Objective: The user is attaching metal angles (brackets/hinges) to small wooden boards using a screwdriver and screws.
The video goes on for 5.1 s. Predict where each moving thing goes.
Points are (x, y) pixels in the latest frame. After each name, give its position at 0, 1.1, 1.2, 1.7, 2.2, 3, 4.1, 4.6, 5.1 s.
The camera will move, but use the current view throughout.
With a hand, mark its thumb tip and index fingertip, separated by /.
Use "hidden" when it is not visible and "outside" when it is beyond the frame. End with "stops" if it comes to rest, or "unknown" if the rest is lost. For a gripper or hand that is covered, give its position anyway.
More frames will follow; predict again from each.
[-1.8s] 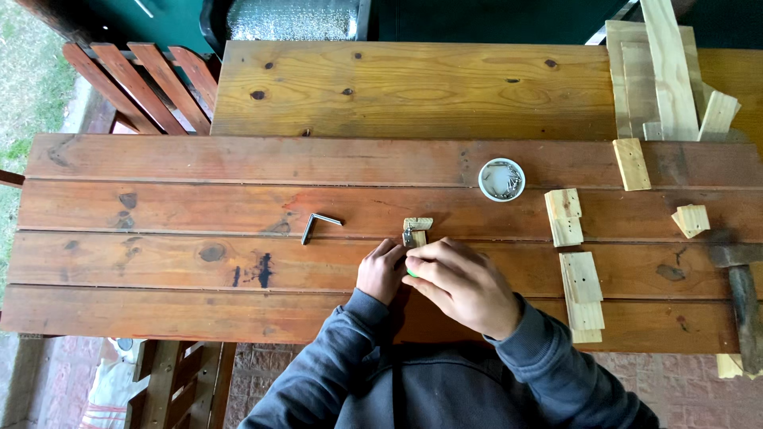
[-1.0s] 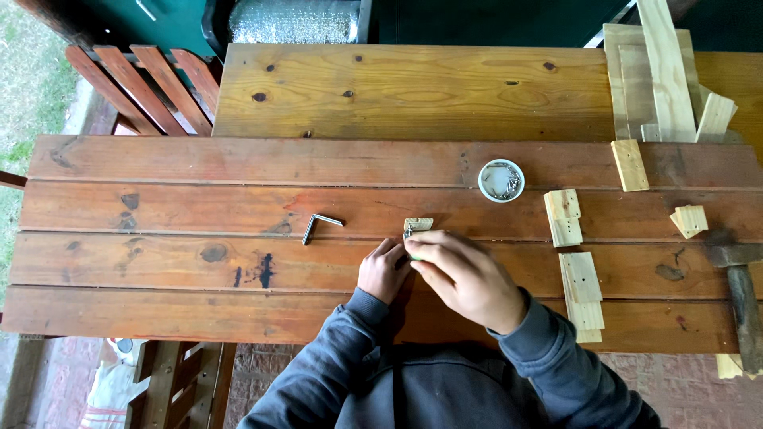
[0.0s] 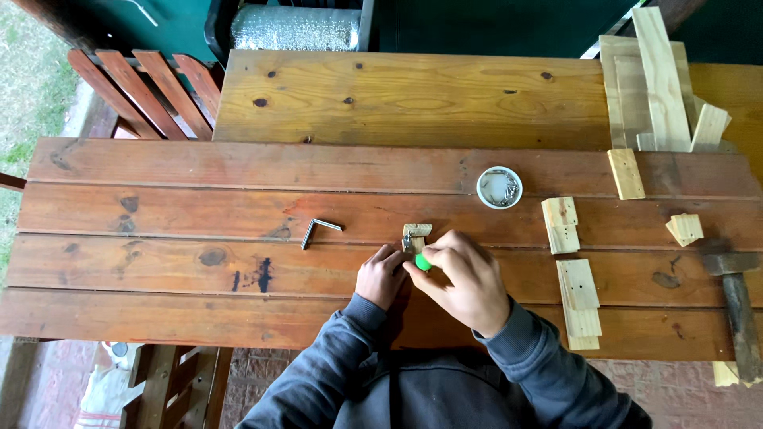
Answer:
green and black screwdriver: (421, 261) (408, 260) (410, 265) (429, 259) (508, 249) hidden (488, 281) stops
wooden boards joined by a bracket: (415, 240) (416, 234) (417, 233) (415, 242) (415, 249) (428, 261) (442, 185) stops
small drilled wooden board: (577, 285) (577, 285) (577, 285) (577, 285) (577, 285) (577, 285) (577, 285) (577, 285) (482, 239)
left hand: (409, 266)/(410, 262) (411, 269)/(405, 265) (412, 269)/(405, 265) (413, 265)/(407, 263) (412, 267)/(407, 265) (424, 286)/(420, 277) (372, 258)/(385, 239) (392, 272)/(400, 266) (326, 241)/(330, 237)
right hand: (407, 268)/(423, 257) (400, 273)/(390, 246) (412, 274)/(395, 252) (411, 263)/(429, 251) (520, 254)/(542, 244) (443, 267)/(436, 246) (443, 194)/(453, 188) (494, 221)/(494, 209) (473, 246)/(490, 230)

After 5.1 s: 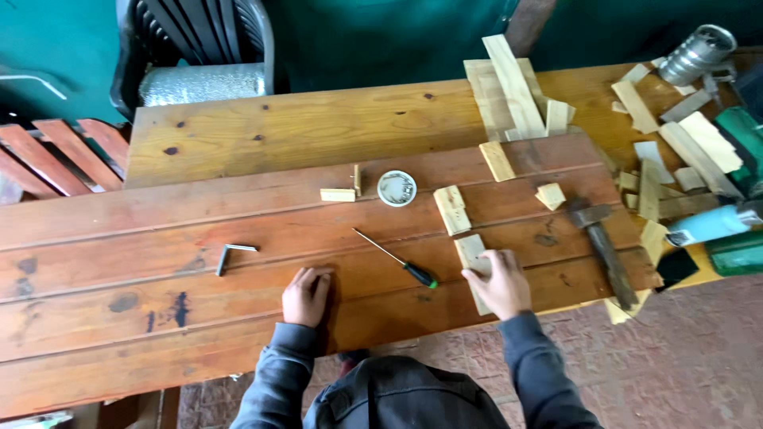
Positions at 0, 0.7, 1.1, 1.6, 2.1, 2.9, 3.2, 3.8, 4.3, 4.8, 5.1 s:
small drilled wooden board: (473, 255) (434, 256) (398, 283) (404, 294) (411, 294) (432, 301) (432, 303) (432, 305) stops
metal angle bracket: (231, 250) (231, 250) (231, 250) (315, 273) (361, 271) (428, 293) (428, 297) (425, 297) (420, 297) stops
left hand: (330, 274)/(333, 271) (343, 254)/(346, 252) (370, 276)/(373, 273) (327, 267)/(326, 262) (366, 270)/(361, 265) (409, 289)/(400, 283) (410, 291)/(402, 285) (408, 291)/(405, 285) (409, 292)/(405, 285) (414, 295)/(405, 288) (406, 295)/(398, 294)
right hand: (468, 272)/(482, 256) (439, 268)/(452, 251) (410, 296)/(413, 284) (418, 308)/(416, 293) (416, 322)/(414, 303) (433, 323)/(433, 319) (433, 326)/(433, 323) (432, 329)/(432, 327) (432, 332)/(433, 329) (480, 226)/(478, 223) (475, 223)/(477, 222)

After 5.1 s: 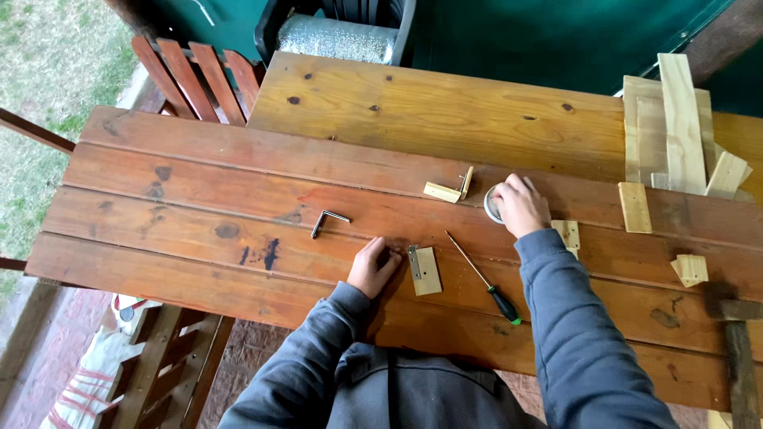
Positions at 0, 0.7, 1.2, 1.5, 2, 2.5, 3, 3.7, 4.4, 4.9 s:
green and black screwdriver: (486, 282) (486, 282) (486, 282) (486, 282) (486, 282) (499, 253) (433, 240) (422, 239) (409, 245) (413, 245)
left hand: (404, 254)/(396, 252) (414, 274)/(411, 251) (414, 274)/(410, 253) (410, 262)/(406, 254) stops
right hand: (493, 198)/(496, 197) (416, 258)/(416, 254) (414, 260)/(413, 264) (415, 270)/(410, 262) (448, 264)/(448, 252) (517, 267)/(520, 239) (448, 241)/(453, 210) (433, 239)/(420, 208) (410, 250)/(399, 230) (415, 252)/(413, 235)

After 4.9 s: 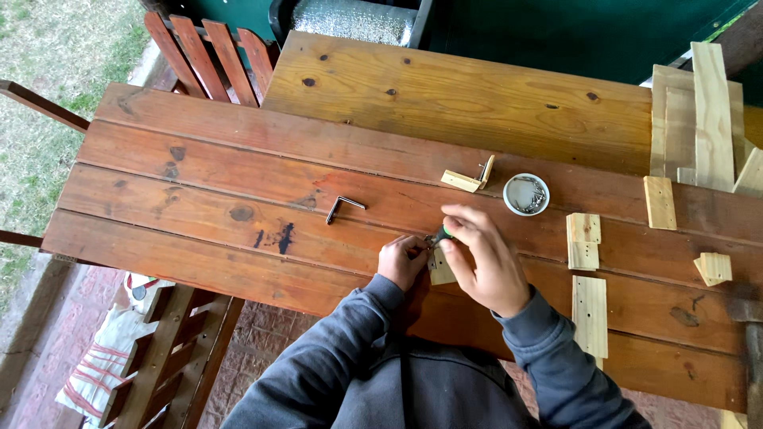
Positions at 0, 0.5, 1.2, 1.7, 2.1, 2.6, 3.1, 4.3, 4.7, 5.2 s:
green and black screwdriver: (442, 234) (458, 236) (448, 238) (450, 228) (443, 225) (460, 228) (459, 231) (448, 227) (444, 236) (453, 222)
right hand: (444, 241)/(443, 222) (446, 234)/(469, 222) (435, 241)/(448, 229) (451, 235)/(449, 219) (439, 234)/(442, 224) (446, 230)/(473, 221) (451, 237)/(462, 216) (434, 235)/(443, 218) (447, 240)/(433, 215) (444, 227)/(449, 209)

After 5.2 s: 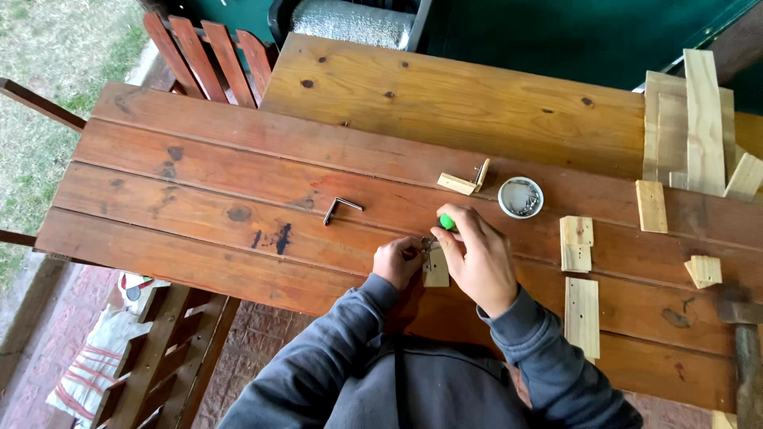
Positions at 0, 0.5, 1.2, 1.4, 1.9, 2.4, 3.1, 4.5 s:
green and black screwdriver: (444, 224) (503, 244) (491, 266) (491, 266) (491, 266) (491, 266) (491, 266) (462, 254)
right hand: (436, 229)/(441, 212) (523, 249)/(532, 232) (534, 238)/(536, 236) (519, 208)/(515, 206) (512, 199)/(510, 199) (435, 261)/(433, 256) (431, 262)/(435, 258) (479, 261)/(493, 222)

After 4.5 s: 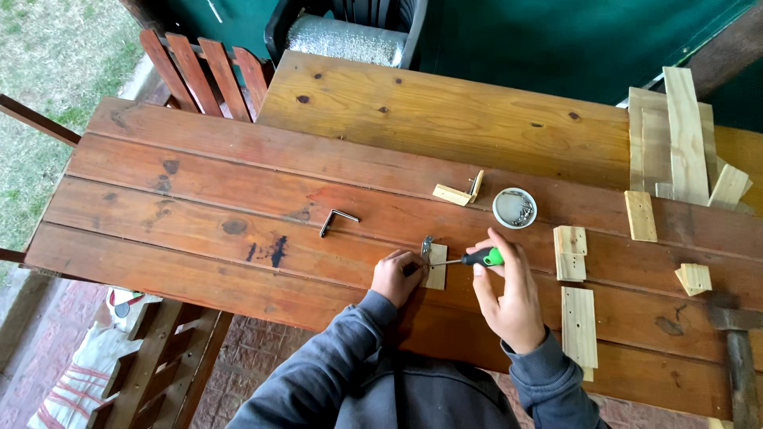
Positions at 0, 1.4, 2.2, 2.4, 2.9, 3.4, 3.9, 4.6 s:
green and black screwdriver: (465, 260) (449, 258) (452, 254) (440, 252) (440, 256) (449, 255) (450, 254) (446, 264)
right hand: (481, 268)/(495, 229) (454, 268)/(453, 235) (445, 262)/(460, 244) (438, 263)/(435, 242) (428, 263)/(441, 249) (441, 263)/(457, 246) (442, 261)/(455, 245) (450, 277)/(448, 261)

